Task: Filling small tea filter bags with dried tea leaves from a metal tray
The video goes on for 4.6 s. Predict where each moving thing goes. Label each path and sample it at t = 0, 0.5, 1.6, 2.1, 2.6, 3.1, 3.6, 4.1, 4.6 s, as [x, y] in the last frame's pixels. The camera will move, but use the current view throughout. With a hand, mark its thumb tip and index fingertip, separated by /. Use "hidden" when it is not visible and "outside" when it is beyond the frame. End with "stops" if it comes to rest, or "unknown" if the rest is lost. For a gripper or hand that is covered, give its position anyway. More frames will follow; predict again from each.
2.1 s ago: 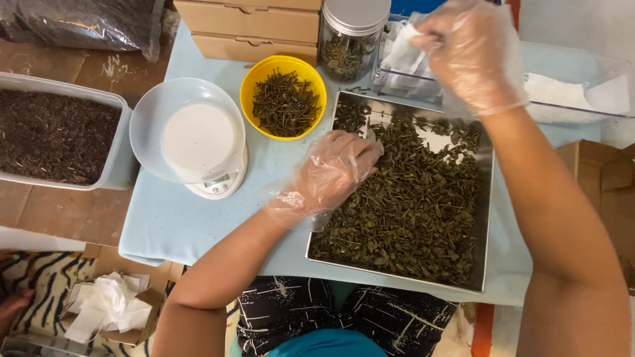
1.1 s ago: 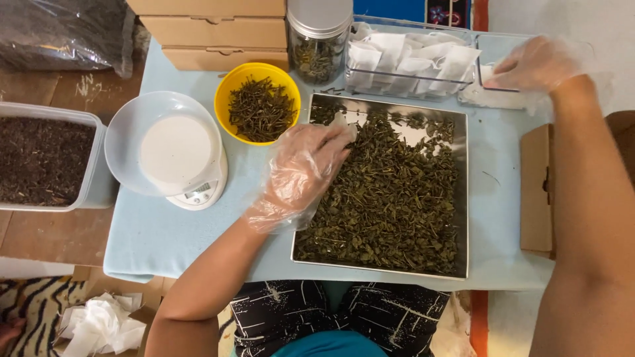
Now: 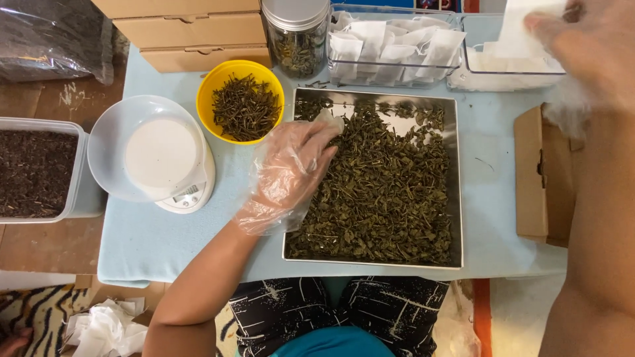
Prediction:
white drawstring tea filter bag: [526, 28] [344, 161] [344, 152] [347, 152] [344, 152] [353, 166] [345, 156] [339, 149] [345, 155]
left hand: [322, 167]/[325, 130] [334, 151]/[343, 146] [346, 157]/[343, 156] [345, 158]/[344, 160] [347, 164]/[345, 165] [357, 167]/[360, 133] [337, 164]/[329, 134] [343, 148]/[346, 133] [344, 153]/[346, 141]
right hand: [528, 26]/[550, 32] [353, 161]/[354, 147] [359, 165]/[355, 154] [358, 165]/[355, 155] [363, 166]/[359, 154] [363, 167]/[360, 164] [407, 148]/[398, 140] [404, 139]/[372, 125] [407, 155]/[394, 145]

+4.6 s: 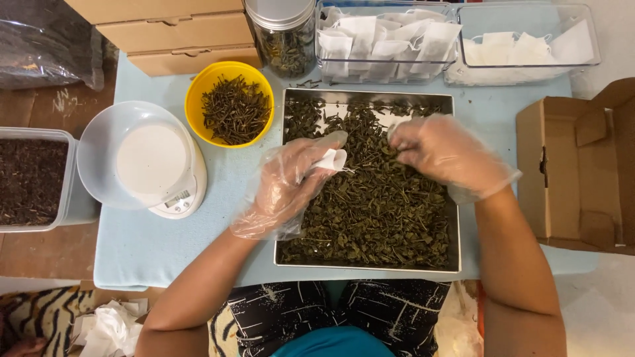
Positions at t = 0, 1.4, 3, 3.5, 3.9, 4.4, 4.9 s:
white drawstring tea filter bag: [330, 161] [331, 168] [344, 175] [340, 180] [342, 161] [338, 156] [338, 157]
left hand: [330, 158]/[330, 146] [333, 173]/[332, 152] [317, 178]/[336, 172] [330, 184]/[338, 165] [353, 176]/[339, 125] [339, 169]/[338, 134] [336, 166]/[338, 149]
right hand: [399, 156]/[387, 146] [351, 173]/[351, 163] [340, 190]/[336, 173] [350, 190]/[338, 183] [351, 183]/[340, 168] [410, 127]/[405, 114] [393, 146]/[385, 141]

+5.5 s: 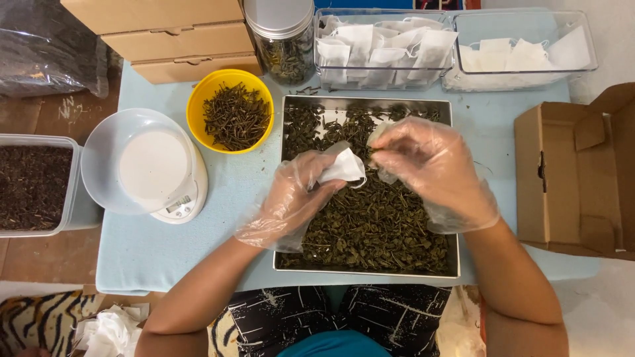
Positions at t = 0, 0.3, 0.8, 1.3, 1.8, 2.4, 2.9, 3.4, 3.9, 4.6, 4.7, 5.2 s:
left hand: [341, 177]/[339, 160] [344, 177]/[343, 159] [349, 178]/[344, 158] [336, 167]/[328, 148] [338, 170]/[333, 152] [338, 170]/[332, 151] [346, 172]/[338, 154] [349, 171]/[339, 151] [347, 181]/[344, 163] [355, 177]/[353, 159] [354, 175]/[351, 161] [343, 185]/[342, 162]
right hand: [374, 159]/[373, 151] [367, 159]/[370, 152] [368, 162]/[367, 162] [408, 144]/[397, 140] [382, 152]/[379, 149] [378, 152]/[378, 154] [386, 149]/[379, 141] [390, 159]/[383, 143] [370, 172]/[364, 162] [367, 182]/[366, 164] [366, 181]/[369, 170] [389, 137]/[379, 136]

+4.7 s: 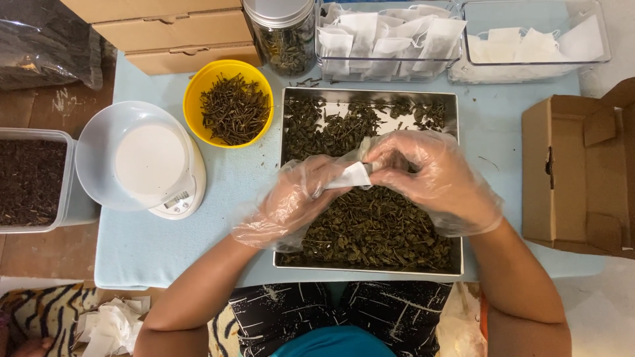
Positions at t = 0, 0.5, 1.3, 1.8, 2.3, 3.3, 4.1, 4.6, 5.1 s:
white drawstring tea filter bag: [350, 177] [339, 169] [347, 180] [353, 167] stops
left hand: [357, 172]/[355, 158] [345, 182]/[345, 160] [337, 179]/[349, 168] [339, 179]/[346, 174] [338, 181]/[347, 160] [339, 182]/[341, 160] [340, 175]/[344, 159] stops
right hand: [370, 179]/[373, 167] [395, 133]/[384, 132] [359, 185]/[354, 178] [368, 173]/[362, 162] [367, 188]/[356, 174] [422, 137]/[416, 136] [383, 165]/[381, 161] [407, 116]/[405, 123] [398, 132]/[395, 123]

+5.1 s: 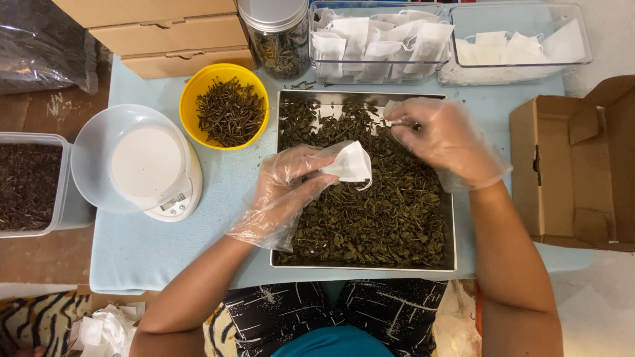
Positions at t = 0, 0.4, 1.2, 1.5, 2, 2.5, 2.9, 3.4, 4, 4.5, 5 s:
white drawstring tea filter bag: [348, 164] [349, 162] [356, 166] [356, 167] [344, 154] [346, 170] [343, 186] [348, 168] [333, 154] [329, 150] [323, 145]
left hand: [337, 173]/[340, 155] [340, 170]/[342, 152] [337, 174]/[332, 153] [339, 175]/[334, 156] [332, 169]/[328, 155] [340, 172]/[345, 160] [334, 177]/[343, 174] [346, 181]/[348, 168] [318, 164]/[327, 150] [316, 154]/[325, 145] [312, 150]/[320, 143]
right hand: [390, 131]/[387, 122] [393, 154]/[388, 140] [382, 174]/[378, 167] [372, 166]/[378, 162] [363, 166]/[369, 156] [357, 172]/[361, 173] [359, 187]/[353, 196] [351, 181]/[361, 179] [385, 177]/[385, 174] [393, 161]/[386, 162] [416, 159]/[399, 145]

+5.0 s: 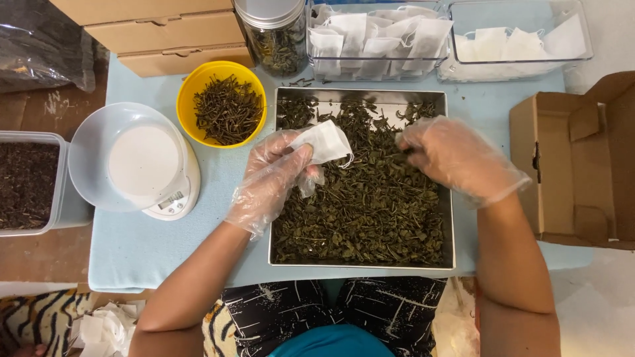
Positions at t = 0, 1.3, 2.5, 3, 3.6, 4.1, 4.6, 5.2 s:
left hand: [311, 149]/[318, 141] [313, 152]/[323, 145] [311, 155]/[317, 143] [317, 160]/[321, 141] [317, 164]/[321, 147] [317, 162]/[323, 139] [316, 155]/[317, 137] [321, 162]/[323, 146]
right hand: [415, 158]/[398, 143] [356, 120]/[357, 115] [341, 138]/[343, 131] [339, 137]/[346, 130] [335, 162]/[343, 153] [340, 151]/[341, 143] [380, 157]/[375, 153] [381, 135]/[372, 130]

